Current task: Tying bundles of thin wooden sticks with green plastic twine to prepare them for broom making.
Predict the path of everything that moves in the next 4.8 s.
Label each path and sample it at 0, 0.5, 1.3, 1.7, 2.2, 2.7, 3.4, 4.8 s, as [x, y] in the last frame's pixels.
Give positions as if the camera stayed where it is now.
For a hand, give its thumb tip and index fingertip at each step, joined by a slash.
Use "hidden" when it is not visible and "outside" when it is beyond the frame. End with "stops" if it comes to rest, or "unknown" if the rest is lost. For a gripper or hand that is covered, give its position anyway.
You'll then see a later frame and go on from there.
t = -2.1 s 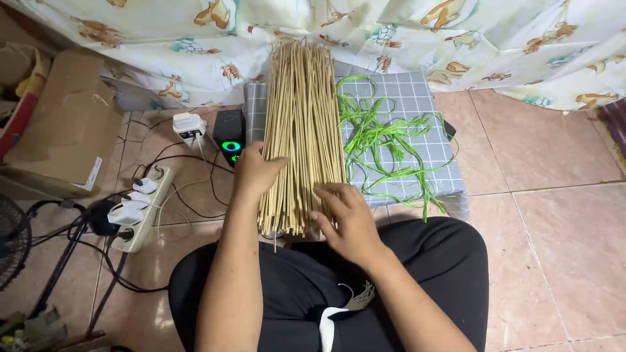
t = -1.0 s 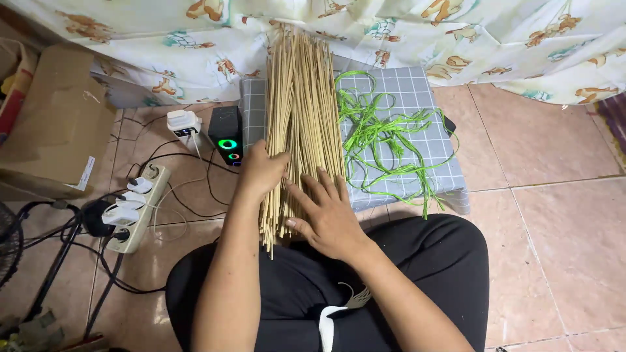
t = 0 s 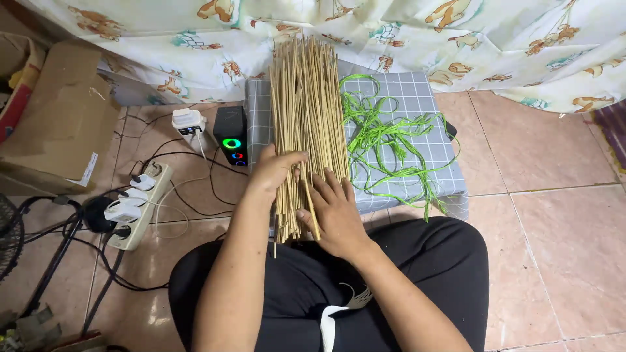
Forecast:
bundle of thin wooden sticks: [288, 140] [287, 133] [375, 84] [439, 91] [262, 77] [204, 86] [218, 74] [266, 109]
left hand: [314, 154]/[284, 149] [305, 153]/[298, 148] [337, 165]/[339, 150] [319, 161]/[327, 152] [282, 120]/[281, 131] [272, 123]/[275, 116] [274, 126]/[278, 121] [317, 156]/[324, 150]
right hand: [296, 212]/[303, 184] [297, 209]/[304, 182] [354, 186]/[403, 101] [332, 131]/[340, 90] [412, 170]/[414, 159] [374, 163]/[377, 163] [330, 193]/[339, 170] [357, 195]/[358, 176]

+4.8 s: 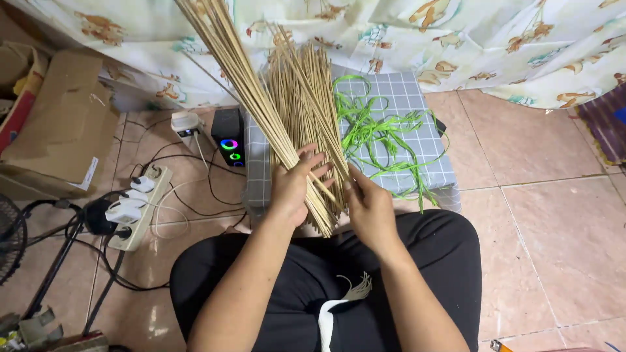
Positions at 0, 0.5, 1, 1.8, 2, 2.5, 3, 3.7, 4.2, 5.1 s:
bundle of thin wooden sticks: [259, 108] [265, 110] [258, 114] [209, 107] [238, 108] [195, 101] [268, 94] [223, 105] [191, 99] [186, 90]
left hand: [310, 151]/[316, 146] [313, 141]/[317, 139] [323, 143]/[308, 144] [287, 140]/[297, 152] [305, 145]/[311, 144] [289, 142]/[294, 132] [310, 145]/[305, 136] [294, 146]/[302, 141] [288, 135]/[293, 127] [287, 141]/[292, 131]
right hand: [349, 187]/[350, 169] [329, 195]/[327, 173] [322, 201]/[316, 181] [321, 201]/[315, 182] [339, 196]/[328, 172] [358, 178]/[363, 178] [365, 193]/[362, 179] [433, 208]/[429, 188] [348, 188]/[335, 176] [380, 213]/[374, 190]

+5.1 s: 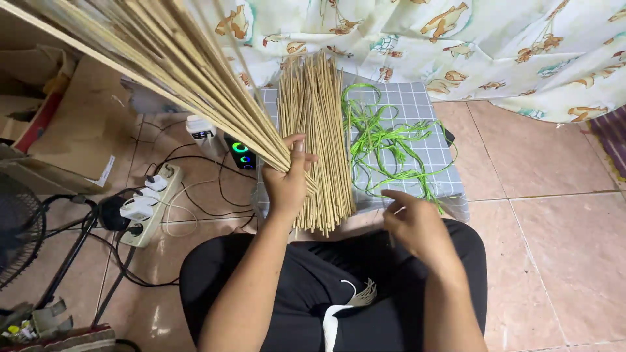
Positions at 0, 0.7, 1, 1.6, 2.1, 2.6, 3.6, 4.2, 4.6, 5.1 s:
bundle of thin wooden sticks: [205, 93] [235, 106] [207, 91] [248, 91] [313, 101] [260, 101] [265, 101] [278, 107] [283, 113] [278, 108]
strand of green plastic twine: hidden hidden [397, 178] [413, 161] [407, 156] [467, 112] [419, 178] [398, 226] [378, 227] [397, 222]
left hand: [299, 145]/[304, 136] [311, 152]/[316, 153] [309, 143]/[305, 143] [322, 147]/[317, 141] [346, 156]/[348, 156] [292, 144]/[298, 143] [318, 146]/[309, 139] [327, 151]/[324, 148] [344, 161]/[347, 158] [351, 182]/[296, 123]
right hand: [387, 221]/[382, 198] [359, 192]/[357, 184] [383, 196]/[384, 186] [423, 164]/[424, 157] [437, 156]/[436, 166] [610, 88]/[591, 99] [389, 187]/[386, 181] [324, 213]/[333, 178] [322, 218]/[322, 215] [347, 210]/[352, 204]

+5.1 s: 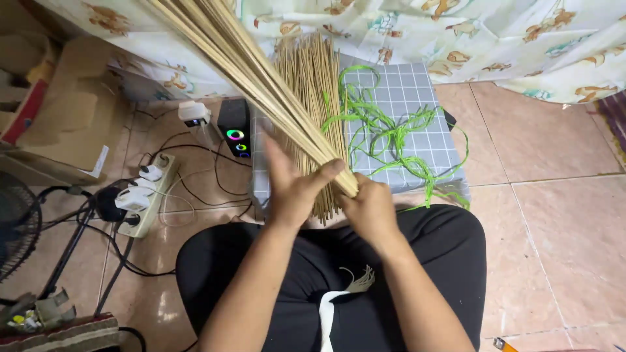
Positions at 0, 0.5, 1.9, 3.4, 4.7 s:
bundle of thin wooden sticks: [264, 93] [199, 150] [270, 296] [245, 288] [165, 244]
strand of green plastic twine: [391, 205] [399, 209] [351, 201] [335, 191] [381, 219]
left hand: [338, 166]/[279, 107] [327, 196]/[329, 201] [343, 259]/[339, 252] [302, 220]/[300, 196] [319, 227]/[310, 227]
right hand: [341, 196]/[345, 189] [341, 218]/[347, 209] [344, 223]/[340, 226] [352, 203]/[339, 201] [343, 247]/[334, 242]

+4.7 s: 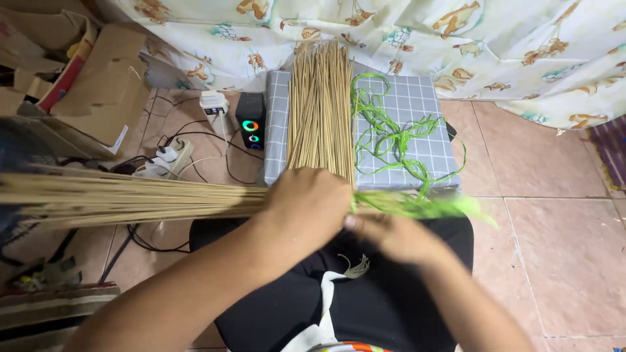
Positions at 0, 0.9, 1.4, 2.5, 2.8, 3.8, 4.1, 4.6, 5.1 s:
bundle of thin wooden sticks: [196, 198] [203, 183] [206, 185] [192, 186] [226, 237] [330, 246] [331, 243] [324, 247] [318, 253]
strand of green plastic twine: [391, 203] [385, 215] [379, 213] [364, 216] [359, 204] [389, 175] [371, 176] [355, 168] [355, 182]
left hand: [335, 203]/[326, 203] [348, 195]/[342, 195] [354, 190]/[348, 190] [331, 201]/[329, 207] [370, 219]/[339, 216] [394, 154]/[389, 188] [368, 152]/[365, 178] [345, 149]/[352, 166] [377, 179]/[373, 173]
right hand: [353, 225]/[344, 221] [365, 217]/[362, 223] [366, 248]/[367, 254] [389, 224]/[385, 222] [359, 209]/[354, 215] [391, 176]/[393, 190] [380, 172]/[384, 186] [386, 159]/[374, 177] [359, 171]/[351, 173]

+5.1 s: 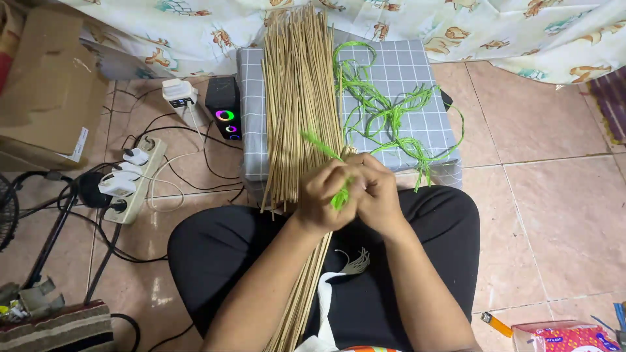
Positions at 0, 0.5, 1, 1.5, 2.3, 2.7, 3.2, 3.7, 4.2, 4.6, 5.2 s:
bundle of thin wooden sticks: [307, 269] [312, 255] [309, 257] [314, 257] [312, 256] [314, 256] [311, 256] [309, 253] [326, 260] [487, 130] [431, 99]
strand of green plastic twine: [340, 186] [347, 174] [346, 173] [359, 176] [348, 172] [348, 178] [349, 171] [341, 176] [372, 160] [491, 235] [433, 165]
left hand: [364, 182]/[359, 175] [337, 151]/[331, 182] [323, 159]/[343, 174] [352, 167]/[358, 178] [341, 173]/[347, 166] [342, 169]/[346, 175] [345, 166]/[347, 173] [319, 152]/[315, 167] [331, 157]/[332, 149] [234, 139]/[253, 132] [273, 151]/[264, 146]
right hand: [344, 172]/[336, 175] [347, 176]/[342, 173] [356, 191]/[346, 195] [368, 156]/[357, 159] [356, 175]/[380, 128] [357, 182]/[389, 141] [359, 177]/[366, 194] [370, 190]/[389, 215] [366, 193]/[362, 190] [490, 213]/[502, 205] [430, 143]/[442, 131]

